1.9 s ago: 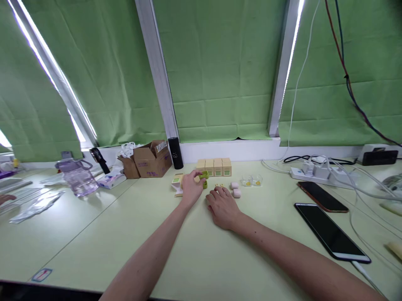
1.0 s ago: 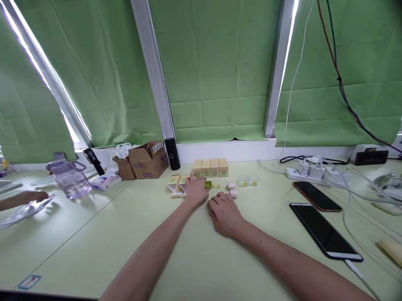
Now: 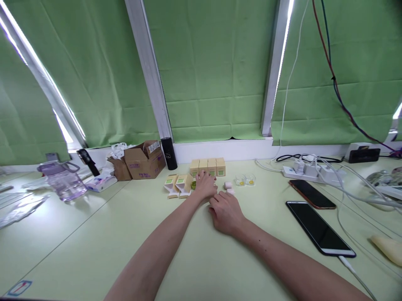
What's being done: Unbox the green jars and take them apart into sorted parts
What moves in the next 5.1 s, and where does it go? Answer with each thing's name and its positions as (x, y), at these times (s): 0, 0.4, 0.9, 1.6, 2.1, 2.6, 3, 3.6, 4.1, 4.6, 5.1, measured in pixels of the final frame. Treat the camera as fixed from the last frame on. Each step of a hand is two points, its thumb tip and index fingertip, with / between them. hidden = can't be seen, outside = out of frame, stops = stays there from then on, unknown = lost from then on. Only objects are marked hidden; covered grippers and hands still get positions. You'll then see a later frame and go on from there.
small tan carton with green label: (220, 168) (220, 168) (220, 168) (220, 168) (220, 168) (220, 168) (223, 169) (219, 168) (211, 202) stops
left hand: (216, 187)/(216, 182) (228, 186)/(227, 183) (229, 184)/(230, 182) (221, 182)/(226, 176) (215, 176)/(218, 165) (217, 175)/(220, 166) (218, 174)/(223, 168) (216, 170)/(216, 160) (208, 206)/(211, 193) (198, 201)/(206, 189) (200, 203)/(207, 197)
right hand: (213, 209)/(213, 209) (233, 196)/(232, 190) (238, 192)/(235, 188) (238, 192)/(235, 186) (231, 196)/(229, 197) (217, 217)/(213, 214) (216, 217)/(211, 214) (220, 210)/(220, 213) (225, 202)/(225, 203) (226, 203)/(224, 203) (225, 212)/(221, 213)

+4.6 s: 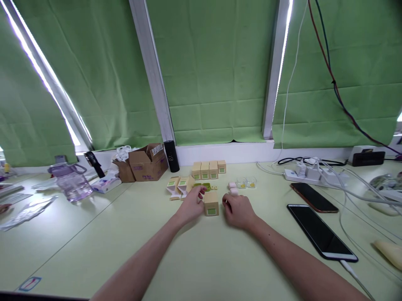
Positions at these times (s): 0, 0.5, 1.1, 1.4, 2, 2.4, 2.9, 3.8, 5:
left hand: (200, 203)/(207, 191) (201, 205)/(209, 199) (204, 207)/(208, 197) (206, 213)/(206, 197) (216, 210)/(211, 198) (209, 203)/(208, 193) (207, 202)/(211, 200) (215, 210)/(212, 196) (214, 210)/(214, 189)
right hand: (227, 205)/(225, 205) (226, 214)/(222, 215) (227, 208)/(221, 202) (228, 207)/(225, 205) (228, 202)/(226, 203) (226, 199)/(225, 194) (221, 208)/(220, 197) (226, 197)/(224, 191) (228, 198)/(220, 194)

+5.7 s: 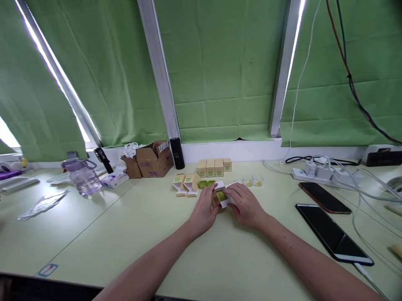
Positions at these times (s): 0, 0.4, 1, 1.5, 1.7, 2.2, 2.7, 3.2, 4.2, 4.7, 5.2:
small tan carton with green label: (221, 196) (221, 196) (221, 196) (220, 186) (211, 180) (210, 183) (213, 183) (224, 184) stops
green jar lid with white insert: (221, 196) (223, 197) (225, 196) (236, 190) (235, 191) (230, 201) stops
clear jar base: hidden hidden hidden (233, 194) (232, 196) (230, 207) stops
left hand: (218, 206)/(218, 185) (220, 206)/(222, 186) (218, 205)/(223, 186) (211, 198)/(212, 178) (209, 192)/(202, 173) (205, 183)/(203, 177) (210, 187)/(213, 183) (212, 188)/(212, 181) (220, 197)/(217, 184) (219, 204)/(218, 185) (218, 196)/(218, 185)
right hand: (232, 203)/(223, 195) (230, 198)/(227, 197) (229, 193)/(230, 197) (239, 183)/(240, 187) (237, 184)/(239, 188) (231, 195)/(231, 198) (228, 191)/(227, 191) (229, 189)/(228, 188) (227, 191)/(227, 188) (228, 189)/(227, 188) (231, 186)/(229, 186)

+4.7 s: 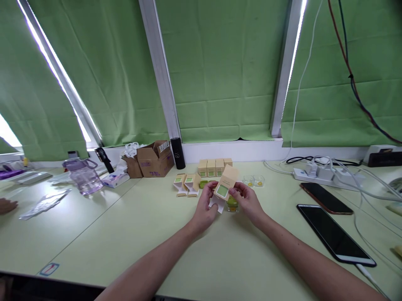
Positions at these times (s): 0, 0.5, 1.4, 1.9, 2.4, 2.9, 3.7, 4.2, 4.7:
small tan carton with green label: (226, 185) (227, 185) (227, 189) (228, 191) (227, 191) (220, 189) (202, 171) (187, 201) (188, 205)
left hand: (221, 204)/(219, 185) (219, 196)/(219, 185) (221, 194)/(218, 186) (220, 195)/(216, 190) (222, 194)/(218, 195) (210, 191)/(213, 191) (198, 178)/(195, 182) (185, 202)/(173, 211) (183, 203)/(173, 213)
right hand: (229, 189)/(228, 188) (232, 186)/(230, 186) (231, 187)/(231, 181) (229, 189)/(230, 185) (229, 190)/(231, 185) (241, 185)/(239, 183) (240, 185)/(239, 185) (239, 185)/(237, 186) (238, 187)/(235, 188)

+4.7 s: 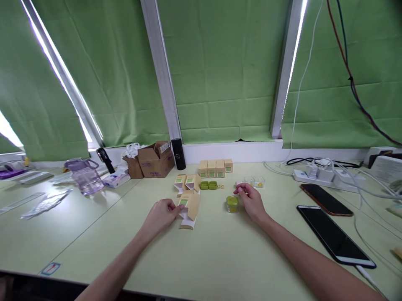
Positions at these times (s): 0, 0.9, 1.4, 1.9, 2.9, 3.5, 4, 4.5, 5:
green jar lid with white insert: (232, 201) (232, 200) (229, 191) (230, 189) (227, 192) (228, 196) (226, 196) (218, 187) (218, 188)
clear jar base: (232, 208) (232, 206) (229, 196) (233, 194) (232, 192) (233, 196) (231, 196) (230, 194) (248, 178)
left hand: (184, 204)/(174, 214) (231, 208)/(232, 196) (227, 191)/(225, 187) (224, 193)/(227, 188) (224, 191)/(223, 188) (223, 194)/(224, 195) (221, 193)/(222, 194) (214, 184)/(213, 187) (215, 183)/(211, 188)
right hand: (238, 188)/(236, 189) (239, 194)/(237, 194) (232, 194)/(230, 191) (238, 187)/(231, 194) (231, 197)/(235, 181) (228, 204)/(229, 187) (227, 203)/(229, 186) (232, 200)/(231, 186) (250, 184)/(247, 183)

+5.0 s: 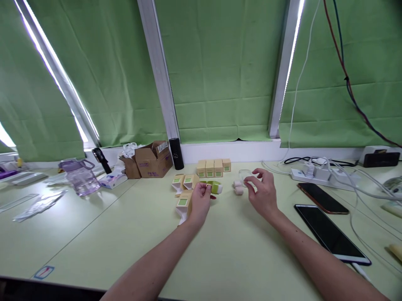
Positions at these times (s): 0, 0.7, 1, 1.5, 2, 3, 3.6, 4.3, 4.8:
green jar lid with white insert: (215, 187) (217, 190) (218, 191) (219, 191) (220, 192) (232, 188) (230, 190) (227, 192) (227, 195)
clear jar base: (246, 177) (258, 186) (259, 187) (259, 187) stops
left hand: (212, 183)/(208, 188) (215, 185)/(211, 190) (216, 185)/(212, 190) (216, 186)/(211, 191) (217, 192)/(214, 192) (215, 184)/(213, 193) (220, 188)/(218, 187) (226, 193)/(225, 186) (227, 196)/(226, 189)
right hand: (248, 183)/(244, 183) (267, 190)/(263, 190) (268, 191)/(264, 190) (268, 191)/(264, 184) (242, 191)/(236, 184) (235, 188)/(234, 186) (232, 192)/(234, 187) (229, 197)/(229, 188) (231, 199)/(225, 190)

